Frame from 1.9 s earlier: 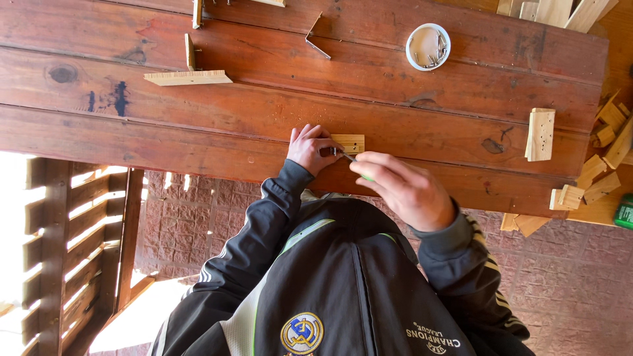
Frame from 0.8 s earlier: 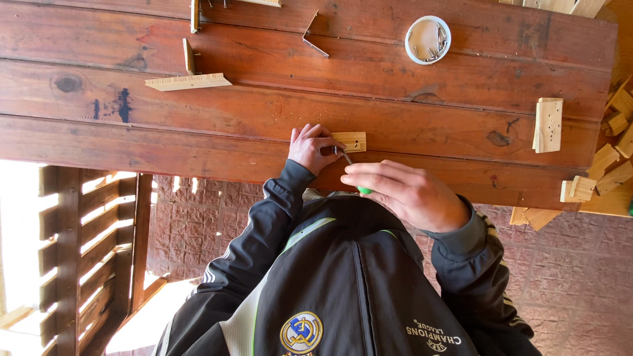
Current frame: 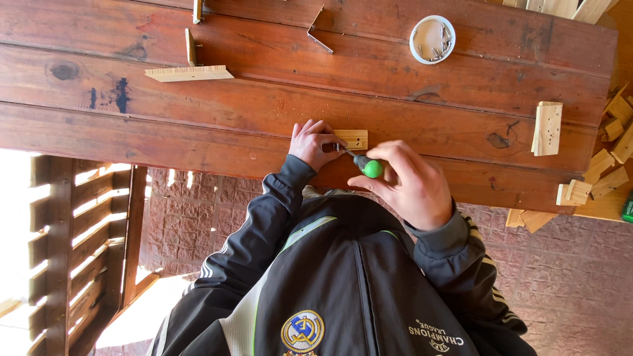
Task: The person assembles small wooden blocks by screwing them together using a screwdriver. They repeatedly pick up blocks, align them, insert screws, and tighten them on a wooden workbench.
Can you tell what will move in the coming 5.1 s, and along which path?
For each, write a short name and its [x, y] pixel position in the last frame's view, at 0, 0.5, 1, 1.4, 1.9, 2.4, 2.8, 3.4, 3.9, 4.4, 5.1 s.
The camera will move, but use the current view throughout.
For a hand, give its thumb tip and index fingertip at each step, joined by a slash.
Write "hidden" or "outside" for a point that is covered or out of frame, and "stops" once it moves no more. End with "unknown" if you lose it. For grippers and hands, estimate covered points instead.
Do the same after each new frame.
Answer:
green and black screwdriver: [360, 160] [363, 161] [359, 158] [353, 170] [352, 165] [362, 167] [442, 148] [448, 143] [433, 142] stops
metal angle bracket: [330, 147] [330, 147] [330, 148] [332, 148] [332, 148] [333, 150] [333, 148] [337, 148] [340, 147] [344, 146] [346, 144]
left hand: [343, 153]/[341, 146] [343, 154]/[341, 145] [343, 154]/[341, 145] [343, 154]/[342, 145] [343, 153]/[341, 146] [343, 155]/[340, 147] [347, 157]/[342, 137] [354, 148]/[352, 146] [358, 146]/[355, 144] [360, 141]/[358, 137] [363, 146]/[360, 137]
right hand: [351, 177]/[367, 155] [348, 181]/[374, 165] [357, 178]/[352, 159] [355, 182]/[349, 167] [353, 176]/[349, 155] [341, 176]/[348, 151] [454, 160]/[468, 160] [432, 169]/[441, 156] [431, 71]/[436, 67] [421, 49]/[417, 50] [372, 140]/[371, 133]

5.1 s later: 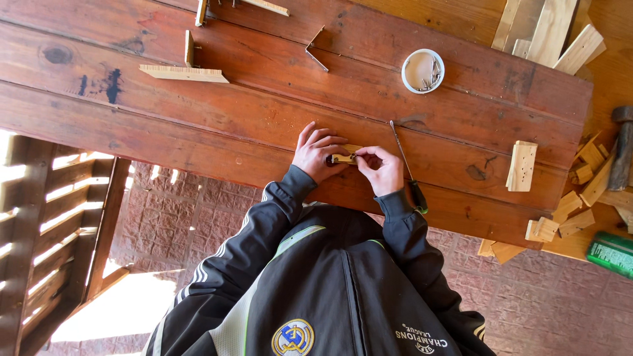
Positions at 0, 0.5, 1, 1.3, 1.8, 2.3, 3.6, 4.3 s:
green and black screwdriver: [408, 172] [408, 172] [408, 172] [412, 176] [439, 194] [401, 189] [391, 188] [390, 189]
small metal screw: [353, 156] [350, 158] hidden hidden hidden [349, 170] stops
right hand: [357, 158]/[357, 152] [354, 164]/[353, 157] [382, 171]/[382, 161] [406, 204]/[421, 186] [455, 215]/[466, 205] [412, 200]/[424, 192] [391, 198]/[411, 188] [407, 197]/[429, 197]

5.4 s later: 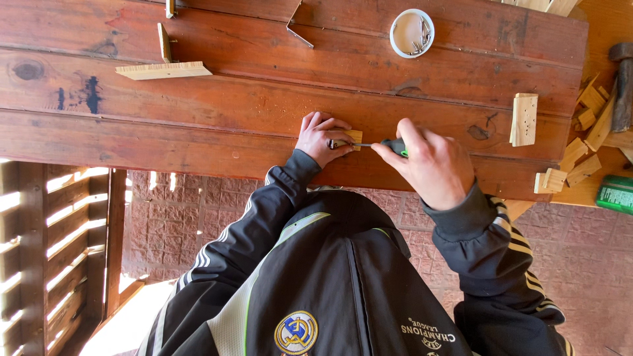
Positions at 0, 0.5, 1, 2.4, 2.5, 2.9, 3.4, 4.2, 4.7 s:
green and black screwdriver: [383, 145] [373, 143] [381, 147] [376, 145] [376, 147] [377, 143] [382, 143] [384, 145] [431, 137]
left hand: [353, 149]/[349, 142] [354, 149]/[349, 142] [353, 150]/[348, 142] [352, 149]/[348, 141] [352, 149]/[349, 142] [351, 149]/[347, 142] [351, 149]/[348, 142] [352, 149]/[349, 142] [352, 157]/[351, 129]
right hand: [377, 151]/[402, 142] [373, 150]/[378, 133] [382, 154]/[396, 147] [394, 166]/[379, 152] [402, 165]/[384, 156] [385, 154]/[389, 133] [401, 157]/[389, 141] [389, 155]/[392, 137] [456, 146]/[466, 139]

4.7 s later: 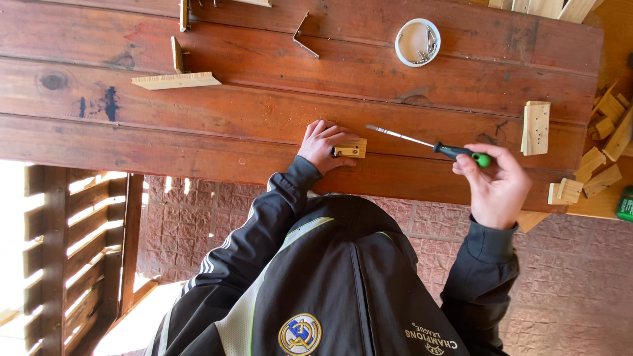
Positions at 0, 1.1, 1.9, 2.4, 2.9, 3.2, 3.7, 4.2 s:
green and black screwdriver: [435, 146] [398, 148] stops
small drilled wooden block: [350, 148] [354, 140] [342, 152] [321, 158] [319, 157] [328, 151] stops
metal angle bracket: [337, 151] [361, 134] [352, 143] [340, 146] [333, 149] [339, 146] stops
wider drilled wooden block: [537, 128] [537, 128] [537, 123] [408, 134] [351, 154] stops
left hand: [358, 164]/[357, 137] [356, 161]/[364, 113] [335, 165]/[341, 122] [326, 170]/[326, 125] [320, 172]/[323, 127] [325, 168]/[332, 125] [326, 168]/[335, 124] [332, 170]/[336, 123]
right hand: [460, 155]/[471, 149] [439, 164]/[453, 149] [520, 136]/[561, 117] [408, 151]/[417, 120] [362, 170]/[354, 143] [360, 165]/[355, 147] stops

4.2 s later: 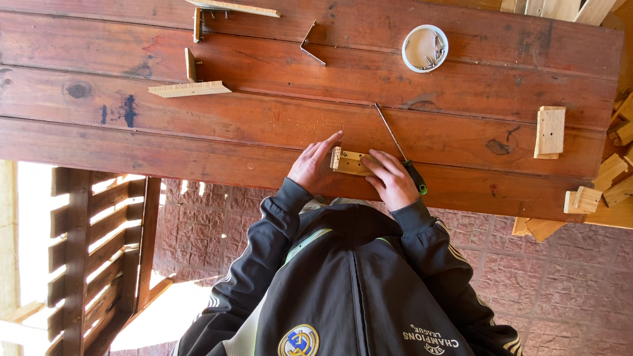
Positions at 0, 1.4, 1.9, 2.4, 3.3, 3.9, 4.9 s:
green and black screwdriver: [404, 156] [404, 156] [404, 156] [404, 156] [404, 156] [404, 156] [434, 157]
small metal screw: hidden hidden [380, 119] [368, 133] [349, 156] stops
left hand: [337, 177]/[340, 132] [336, 174]/[342, 148] [335, 175]/[338, 151] stops
right hand: [366, 177]/[361, 159] [431, 59]/[427, 62] [379, 117]/[379, 115] [346, 159]/[336, 140] [343, 161]/[347, 148] [342, 164]/[346, 149] [452, 164]/[472, 155]

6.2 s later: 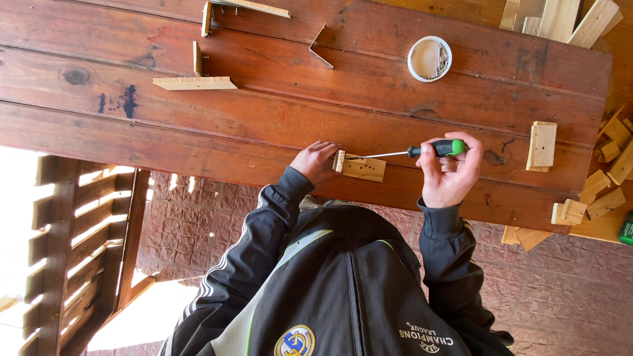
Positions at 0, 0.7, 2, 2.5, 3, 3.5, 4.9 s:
green and black screwdriver: [409, 152] [409, 151] [380, 159] [381, 146] [378, 155] [352, 169] [380, 145]
right hand: [427, 143]/[450, 135] [425, 143]/[448, 136] [379, 158]/[400, 142] [400, 148]/[397, 115] [385, 158]/[404, 139] [352, 176]/[342, 158] [373, 147]/[398, 134]

